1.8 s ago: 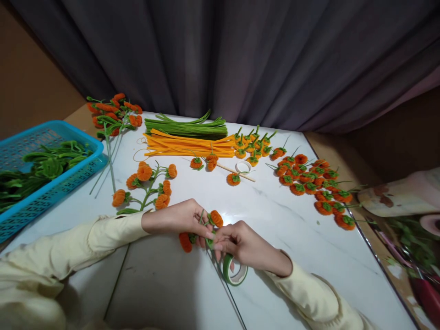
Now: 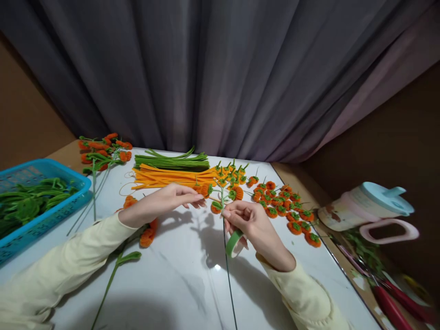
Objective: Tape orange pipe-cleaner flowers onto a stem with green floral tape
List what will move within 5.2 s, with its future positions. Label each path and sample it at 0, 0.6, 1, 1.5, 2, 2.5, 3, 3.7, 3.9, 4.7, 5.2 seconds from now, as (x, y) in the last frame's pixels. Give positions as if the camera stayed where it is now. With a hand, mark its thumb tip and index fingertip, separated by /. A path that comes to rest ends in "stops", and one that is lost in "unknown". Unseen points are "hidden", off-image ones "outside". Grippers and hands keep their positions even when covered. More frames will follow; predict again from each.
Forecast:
wire stem with two orange flowers: (223, 211) (216, 221) (214, 226) (213, 228) (213, 234) (211, 236) (208, 239) (209, 243) (208, 245) (207, 248) (207, 249)
green floral tape roll: (234, 244) (229, 258) (228, 259) (228, 262) (228, 266) hidden hidden (224, 264) (223, 265) (220, 273) (223, 272)
left hand: (205, 198)/(207, 207) (214, 211)/(210, 231) (213, 219)/(205, 235) (213, 218)/(206, 237) (214, 222)/(204, 237) (212, 227)/(200, 241) (213, 230)/(203, 246) (210, 232)/(203, 248) (207, 240)/(199, 251) (206, 241)/(200, 257) (205, 244)/(200, 260)
right hand: (220, 211)/(224, 221) (213, 223)/(217, 234) (216, 228)/(219, 242) (219, 233)/(220, 247) (225, 242)/(219, 250) (234, 258)/(215, 253) (221, 254)/(213, 255) (215, 247)/(214, 252) (212, 248)/(214, 255) (223, 259)/(217, 265) (221, 256)/(220, 258)

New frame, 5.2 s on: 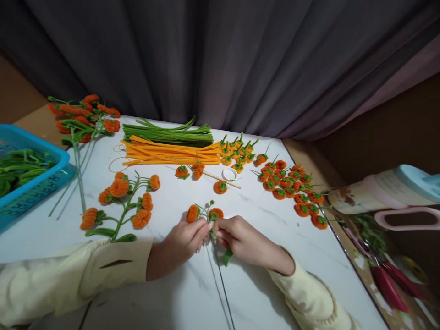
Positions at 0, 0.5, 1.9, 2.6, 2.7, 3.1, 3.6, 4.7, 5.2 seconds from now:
wire stem with two orange flowers: (210, 232) (209, 232) (217, 229) (211, 237) (210, 239) (216, 231) (208, 229) (198, 231) (196, 236)
green floral tape roll: (228, 257) (224, 252) (234, 261) (232, 265) (232, 266) (239, 264) (232, 263) (225, 259) (219, 262)
left hand: (208, 226)/(202, 241) (207, 225)/(199, 239) (210, 216)/(203, 233) unknown
right hand: (225, 239)/(225, 243) (225, 239)/(225, 243) (217, 228)/(218, 240) (212, 237)/(218, 250) (211, 238)/(217, 250) (218, 236)/(218, 245) (209, 235)/(206, 244) (202, 235)/(202, 241) (198, 236)/(197, 243)

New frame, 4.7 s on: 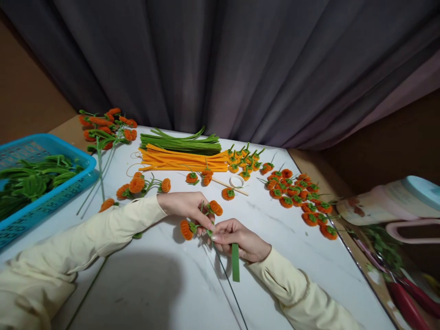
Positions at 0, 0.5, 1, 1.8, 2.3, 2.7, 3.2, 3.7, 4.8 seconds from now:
wire stem with two orange flowers: (210, 235) (208, 239) (208, 239) (213, 245) (218, 269) (222, 243) (231, 216) (229, 217) (228, 227)
green floral tape roll: (236, 262) (231, 265) (231, 266) (234, 267) (245, 299) (240, 284) (246, 254) (245, 262) (248, 267)
left hand: (218, 231)/(209, 231) (211, 234)/(209, 233) (215, 233)/(208, 239) (218, 241)/(215, 245) (228, 266)/(217, 281) (223, 226)/(241, 214) (231, 205)/(221, 235) (230, 208)/(228, 228) (229, 214)/(219, 232)
right hand: (214, 238)/(213, 244) (210, 239)/(209, 246) (209, 241)/(208, 244) (213, 243)/(217, 251) (220, 284)/(217, 283) (223, 251)/(220, 252) (226, 216)/(231, 224) (225, 221)/(229, 230) (222, 230)/(229, 237)

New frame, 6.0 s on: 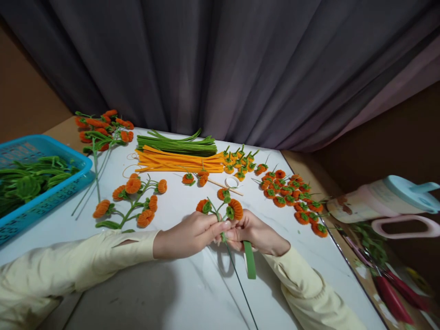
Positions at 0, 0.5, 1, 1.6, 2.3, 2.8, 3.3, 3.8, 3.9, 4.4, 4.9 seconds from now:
wire stem with two orange flowers: (223, 235) (223, 238) (225, 258) (224, 224) (225, 226) (226, 223) (231, 239) (237, 226) (237, 220) (229, 219) (225, 219)
green floral tape roll: (250, 260) (253, 268) (253, 263) (253, 257) (242, 258) (250, 258) (261, 268) (261, 264) (262, 259) (244, 261) (246, 260)
left hand: (229, 223)/(212, 242) (228, 229)/(210, 244) (227, 257)/(230, 253) (226, 216)/(204, 229) (218, 216)/(210, 221) (233, 221)/(206, 221) (236, 239)/(221, 243) (236, 225)/(232, 216) (234, 221)/(233, 212) (235, 210)/(230, 222) (233, 209)/(224, 220)
right hand: (222, 234)/(224, 242) (225, 243)/(227, 250) unknown

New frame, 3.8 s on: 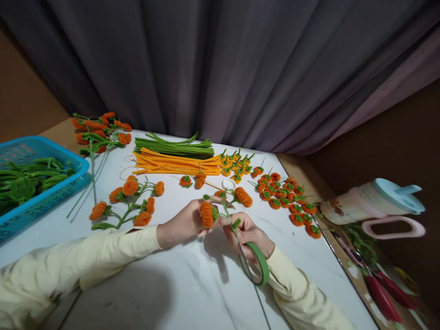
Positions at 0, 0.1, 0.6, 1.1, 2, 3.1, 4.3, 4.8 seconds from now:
wire stem with two orange flowers: (232, 226) (233, 221) (225, 220) (221, 220) (214, 220) (210, 218) (208, 221) (207, 222)
green floral tape roll: (255, 264) (256, 259) (239, 261) (241, 260) (229, 255) (224, 250) (220, 253) (220, 254)
left hand: (231, 225)/(229, 217) (230, 222)/(229, 213) (230, 211)/(226, 223) (229, 210)/(220, 221) (209, 194)/(216, 201) (206, 205)/(204, 206) (203, 223)/(210, 208) (201, 225)/(205, 218)
right hand: (235, 237)/(231, 239) (238, 226)/(236, 230) (224, 223)/(230, 237) (220, 225)/(222, 233) (213, 224)/(216, 233) (209, 221)/(215, 230) (206, 222)/(211, 233) (205, 223)/(210, 233)

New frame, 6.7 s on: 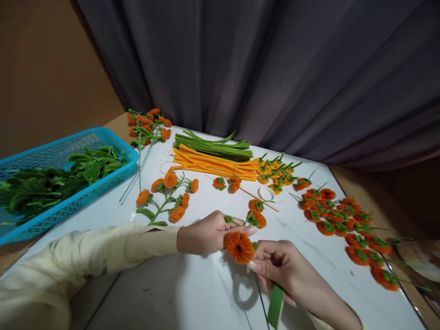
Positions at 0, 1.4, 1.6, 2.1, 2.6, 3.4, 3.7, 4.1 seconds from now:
wire stem with two orange flowers: (249, 254) (251, 245) (246, 249) (251, 254) (248, 246) (246, 239) stops
green floral tape roll: (276, 307) (269, 299) (264, 306) (281, 310) (269, 296) (263, 285) (263, 290) (266, 292)
left hand: (259, 234)/(230, 240) (258, 230)/(233, 260) (257, 232)/(243, 249) (259, 237)/(253, 257) (257, 238)/(233, 246) (248, 232)/(244, 249) (251, 235)/(244, 247) (253, 236)/(243, 247)
right hand: (244, 265)/(259, 276) (245, 248)/(257, 261) (238, 253)/(250, 268) (252, 271)/(243, 276) (246, 256)/(242, 265) (244, 247)/(240, 255) (242, 250)/(240, 261) (244, 253)/(240, 263)

